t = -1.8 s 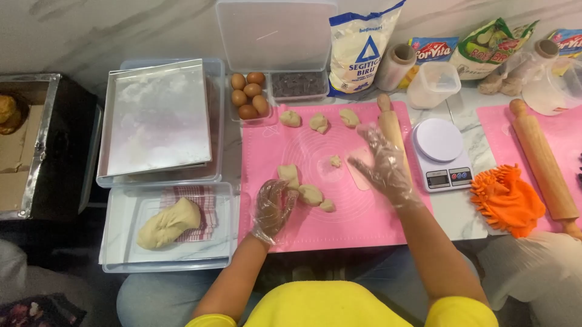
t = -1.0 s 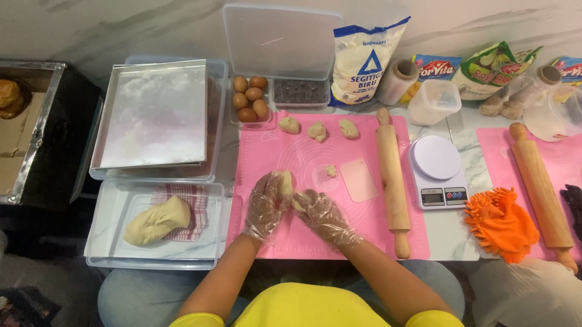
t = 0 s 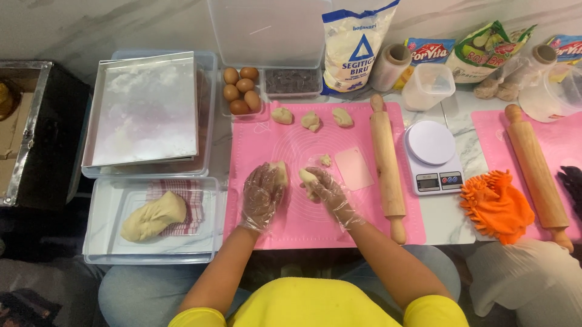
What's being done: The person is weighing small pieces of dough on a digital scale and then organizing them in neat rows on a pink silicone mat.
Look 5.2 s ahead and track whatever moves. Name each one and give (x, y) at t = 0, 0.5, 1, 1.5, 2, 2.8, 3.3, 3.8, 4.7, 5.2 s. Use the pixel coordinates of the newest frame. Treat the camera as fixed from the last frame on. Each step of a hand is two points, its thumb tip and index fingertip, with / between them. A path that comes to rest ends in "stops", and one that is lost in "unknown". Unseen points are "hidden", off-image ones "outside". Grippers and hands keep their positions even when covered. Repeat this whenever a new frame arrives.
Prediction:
oval dough piece: (308, 179) (299, 191) (306, 193) (444, 142) (476, 148) (440, 148) (439, 150) (439, 150) (438, 148) (434, 147)
left hand: (283, 188)/(277, 167) (289, 197)/(287, 179) (307, 205)/(296, 181) (280, 193)/(274, 176) (277, 195)/(271, 176) (274, 190)/(271, 176) (271, 196)/(266, 178) (270, 196)/(267, 179) (269, 193)/(264, 179) (267, 192)/(263, 181)
right hand: (312, 182)/(308, 167) (301, 202)/(309, 177) (309, 211)/(307, 187) (433, 146)/(455, 133) (476, 148)/(485, 147) (439, 147)/(450, 141) (503, 159)/(500, 162) (460, 172)/(467, 167) (443, 146)/(454, 141) (428, 154)/(445, 142)

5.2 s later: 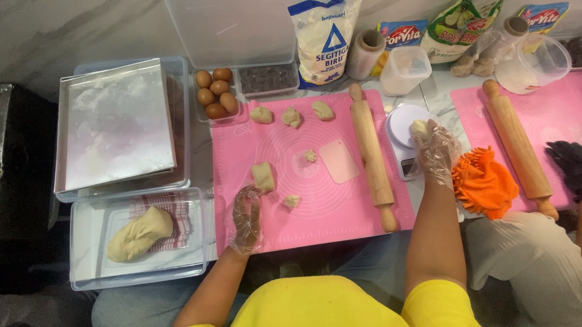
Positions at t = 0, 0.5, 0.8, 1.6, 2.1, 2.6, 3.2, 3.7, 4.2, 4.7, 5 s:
oval dough piece: (419, 129) (434, 122) (390, 130) (243, 141) stops
squarish dough piece: (263, 176) (263, 176) (263, 176) (263, 176) (263, 176) (266, 176) (257, 173) (242, 173) (249, 180) (265, 172) (282, 180)
small dough scrap: (291, 202) (291, 202) (291, 202) (291, 202) (291, 202) (291, 202) (291, 202) (291, 202) (293, 193) (296, 184) (294, 183)
tiny dough scrap: (310, 156) (310, 156) (310, 156) (310, 156) (310, 156) (310, 156) (311, 157) (292, 189) hidden hidden hidden
left hand: (256, 194)/(251, 183) (256, 194)/(250, 184) (253, 190)/(249, 183) (253, 192)/(243, 183) (258, 191)/(245, 181) (277, 186)/(256, 165) (261, 181)/(249, 163) (238, 177)/(228, 165) (246, 188)/(238, 172) (263, 180)/(246, 161) (288, 185)/(284, 168)
right hand: (414, 137)/(429, 123) (427, 115)/(438, 114) (382, 136)/(395, 117) (243, 141)/(239, 127) (309, 141)/(326, 108) (324, 180)/(322, 173) (309, 162)/(306, 148) (288, 193)/(285, 186) (299, 196)/(290, 198) (302, 180)/(304, 151) (344, 145)/(350, 121)

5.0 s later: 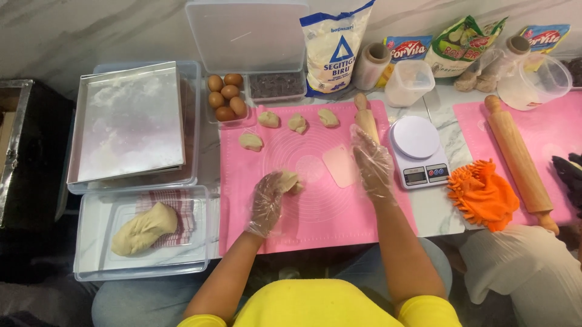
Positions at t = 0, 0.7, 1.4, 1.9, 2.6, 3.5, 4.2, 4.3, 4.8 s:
pale pink plastic dough scraper: (341, 165) (340, 163) (332, 167) (330, 172) (335, 162) (334, 165) (319, 159) (319, 158) (299, 165)
squarish dough piece: (286, 181) (286, 185) (286, 187) (285, 187) (265, 185) (292, 175) (295, 175) (297, 175) (294, 179)
small dough scrap: (297, 186) (297, 186) (297, 186) (297, 186) (277, 179) (316, 199) stops
left hand: (291, 186)/(288, 169) (296, 191)/(287, 181) (301, 187)/(296, 180) (292, 190)/(289, 183) (277, 184)/(260, 172) (305, 187)/(296, 162) (294, 182)/(290, 168) (299, 186)/(292, 171) (294, 187)/(288, 176)
right hand: (347, 148)/(354, 125) (334, 183)/(335, 155) (333, 188)/(330, 155) (334, 184)/(333, 153) (337, 174)/(338, 143) (339, 174)/(340, 156) (325, 171)/(327, 148) (326, 169)/(328, 147) (309, 175)/(324, 164)

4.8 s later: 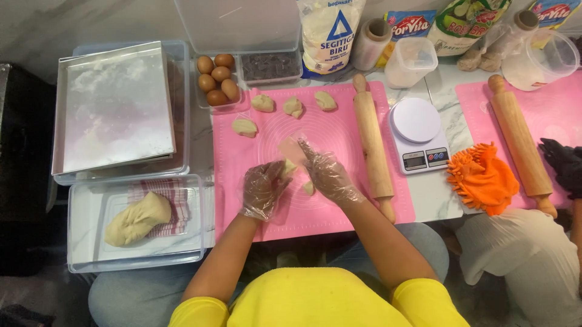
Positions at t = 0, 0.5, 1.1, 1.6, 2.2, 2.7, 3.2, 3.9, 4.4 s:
pale pink plastic dough scraper: (294, 153) (283, 155) (271, 157) (271, 161) (276, 155) (325, 150) (328, 154) stops
squarish dough piece: (289, 167) (285, 170) (281, 174) (281, 173) (281, 173) (289, 159) (285, 155) (426, 112) (418, 121)
left hand: (289, 175)/(282, 163) (290, 177)/(284, 165) (290, 181)/(283, 171) (287, 181)/(281, 174) (287, 185)/(281, 174) (282, 173)/(275, 169) (279, 171)/(274, 166) (276, 179)/(272, 165) (274, 179)/(271, 166)
right hand: (304, 162)/(320, 151) (293, 166)/(307, 153) (282, 166)/(286, 169) (282, 170)/(283, 168) (281, 166)/(288, 161) (327, 153)/(331, 131) (279, 167)/(281, 147) (413, 109)/(428, 104) (448, 111)/(458, 108)

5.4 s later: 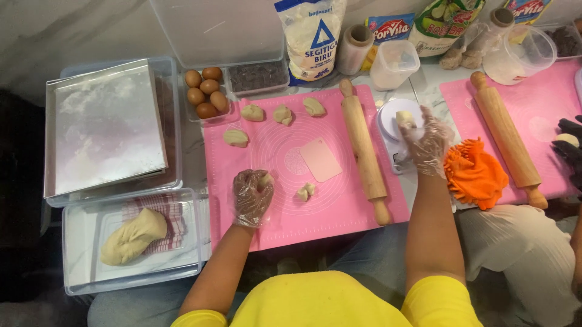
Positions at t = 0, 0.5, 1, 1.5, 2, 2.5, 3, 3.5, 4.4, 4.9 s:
squarish dough piece: (405, 119) (413, 114) (297, 169) (301, 169) stops
small dough scrap: (306, 192) (306, 192) (306, 192) (303, 192) (290, 192) (292, 193) (286, 196) stops
left hand: (268, 182)/(265, 173) (272, 180)/(267, 171) (291, 190)/(286, 185) (296, 196)/(286, 184) (289, 194)/(284, 185) (291, 197)/(285, 187) (291, 192)/(284, 190) (296, 199)/(287, 192) (295, 197)/(284, 184) (294, 197)/(284, 182)
right hand: (402, 125)/(424, 103) (413, 121)/(415, 110) (307, 170)/(299, 159) (307, 197)/(303, 188) (297, 195)/(289, 180) (294, 200)/(286, 188) (317, 164)/(324, 150) (311, 176)/(309, 168) (334, 148)/(340, 115) (301, 183)/(296, 160)

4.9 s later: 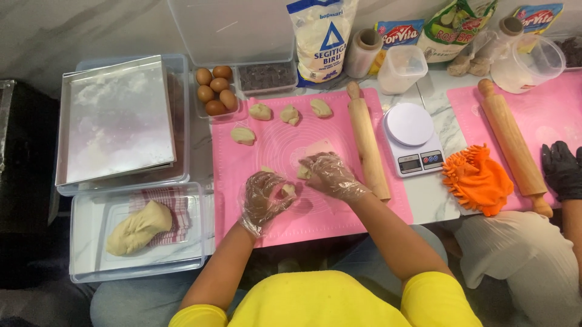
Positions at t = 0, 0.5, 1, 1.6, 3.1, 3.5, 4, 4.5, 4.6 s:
pale pink plastic dough scraper: (320, 153) (320, 153) (312, 156) (298, 159) stops
squarish dough piece: (305, 171) (304, 171) (341, 143) (416, 125) (414, 126) (376, 128) (299, 181) stops
left hand: (297, 195)/(288, 180) (298, 193)/(289, 182) (297, 190)/(287, 178) (296, 193)/(285, 178) (294, 193)/(286, 179) (291, 189)/(280, 171) (296, 191)/(292, 176) (299, 192)/(293, 174) (299, 189)/(295, 172)
right hand: (305, 182)/(301, 159) (307, 176)/(300, 168) (342, 138)/(339, 127) (405, 123)/(420, 111) (409, 136)/(415, 117) (372, 133)/(380, 112) (309, 168)/(303, 149) (323, 146)/(325, 138) (319, 144)/(322, 140)

